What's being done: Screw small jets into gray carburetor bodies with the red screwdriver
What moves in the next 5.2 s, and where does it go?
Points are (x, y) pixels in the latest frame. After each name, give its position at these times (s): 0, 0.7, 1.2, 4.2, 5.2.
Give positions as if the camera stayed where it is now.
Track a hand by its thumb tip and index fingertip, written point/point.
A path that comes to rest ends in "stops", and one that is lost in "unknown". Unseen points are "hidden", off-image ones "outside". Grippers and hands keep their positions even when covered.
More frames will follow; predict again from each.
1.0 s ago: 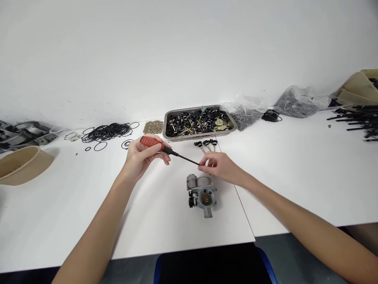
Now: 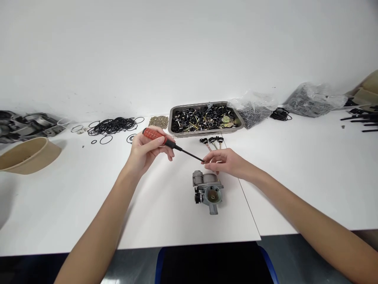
red screwdriver: (167, 142) (189, 138) (212, 153) (226, 166) (229, 179)
gray carburetor body with brass plate: (208, 190) (208, 190) (208, 190) (209, 196) (212, 203)
left hand: (166, 140)/(166, 136) (210, 143)/(198, 132) (225, 173)/(228, 156) unknown
right hand: (204, 167)/(204, 166) (216, 185)/(203, 172) (215, 190)/(202, 179) (211, 191)/(198, 176) (211, 193)/(198, 177)

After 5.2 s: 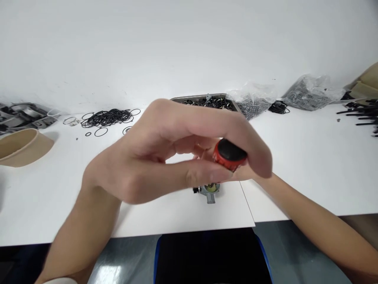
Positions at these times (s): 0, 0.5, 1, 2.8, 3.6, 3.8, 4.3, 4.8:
red screwdriver: (227, 158) (224, 148) (225, 160) (220, 159) (232, 142) (234, 142) (240, 151) (244, 136)
gray carburetor body with brass plate: (209, 189) (209, 185) hidden (212, 200) stops

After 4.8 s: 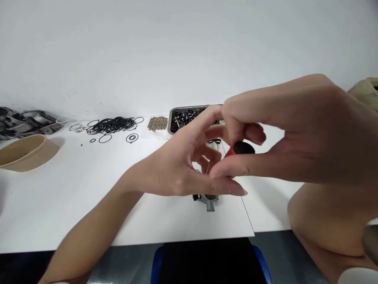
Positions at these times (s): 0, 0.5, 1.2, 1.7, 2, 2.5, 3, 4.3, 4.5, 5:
red screwdriver: (237, 152) (236, 167) (236, 171) (237, 171) (235, 158) hidden (234, 184) (225, 158) (224, 159) (225, 166)
left hand: (242, 194)/(259, 139) (234, 182)/(255, 128) (234, 185)/(260, 132) (254, 209)/(250, 157) (229, 182)/(269, 143) (250, 180)/(255, 153) (250, 208)/(274, 164) (241, 168)/(252, 158) (249, 172)/(252, 157) (252, 198)/(246, 169)
right hand: (209, 162)/(247, 156) (246, 158)/(229, 172) (247, 166)/(223, 175) unknown

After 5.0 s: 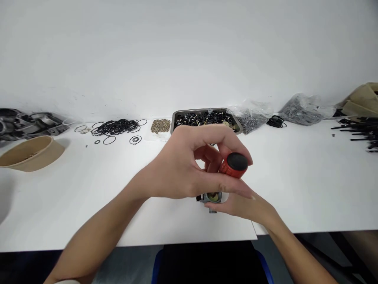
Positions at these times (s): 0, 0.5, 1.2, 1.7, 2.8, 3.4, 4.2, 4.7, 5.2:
red screwdriver: (231, 168) (226, 162) (241, 172) (235, 170) (233, 168) (233, 170) (230, 168) (192, 148) (183, 145)
gray carburetor body with brass plate: (211, 198) (211, 195) (214, 196) (213, 200) hidden (209, 204) (210, 198) (290, 156) (346, 146)
left hand: (257, 198)/(251, 171) (231, 169)/(264, 168) (255, 189)/(270, 175) (268, 213)/(248, 170) (257, 204)/(234, 164) (267, 206)/(260, 186) (253, 196)/(248, 172) unknown

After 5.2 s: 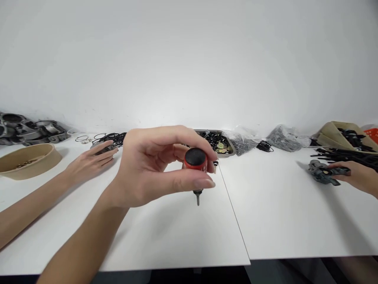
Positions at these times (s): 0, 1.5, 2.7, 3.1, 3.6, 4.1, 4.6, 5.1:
red screwdriver: (196, 167) (183, 164) (186, 163) stops
gray carburetor body with brass plate: (323, 173) (338, 171) hidden hidden hidden hidden hidden hidden
gray carburetor body: (104, 147) (104, 147) (105, 155) (186, 164) (207, 193) (201, 192) (203, 196) (202, 196)
left hand: (219, 186)/(222, 163) (171, 167)/(172, 164) (110, 145)/(100, 143) (181, 158)/(178, 149) (204, 189)/(205, 177) (186, 164)/(184, 162) (203, 187)/(202, 178) (194, 166)/(190, 163)
right hand: (321, 160)/(328, 167) (229, 159)/(225, 154) (228, 159)/(224, 154) (227, 160)/(222, 157) (224, 160)/(220, 159) (221, 163)/(217, 162) (208, 169)/(209, 171) (209, 169)/(208, 173)

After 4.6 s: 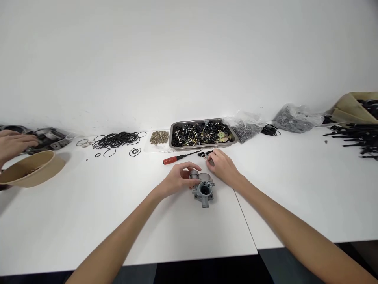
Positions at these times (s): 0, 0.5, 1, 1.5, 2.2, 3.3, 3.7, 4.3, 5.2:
metal shaft with black lever: (202, 155) (199, 159) (196, 167) (194, 169) (181, 190) (185, 191) (194, 190) stops
left hand: (201, 180)/(201, 171) (190, 159)/(187, 155) (196, 166)/(192, 165) (191, 168)/(189, 163) (178, 191)/(178, 185) (185, 193)/(176, 192) (193, 193)/(190, 193) (192, 192)/(190, 189) (192, 195)/(188, 189)
right hand: (209, 160)/(209, 162) (207, 160)/(208, 164) (205, 167)/(205, 170) (203, 170)/(201, 170) (199, 173)/(194, 177) (201, 169)/(202, 180) stops

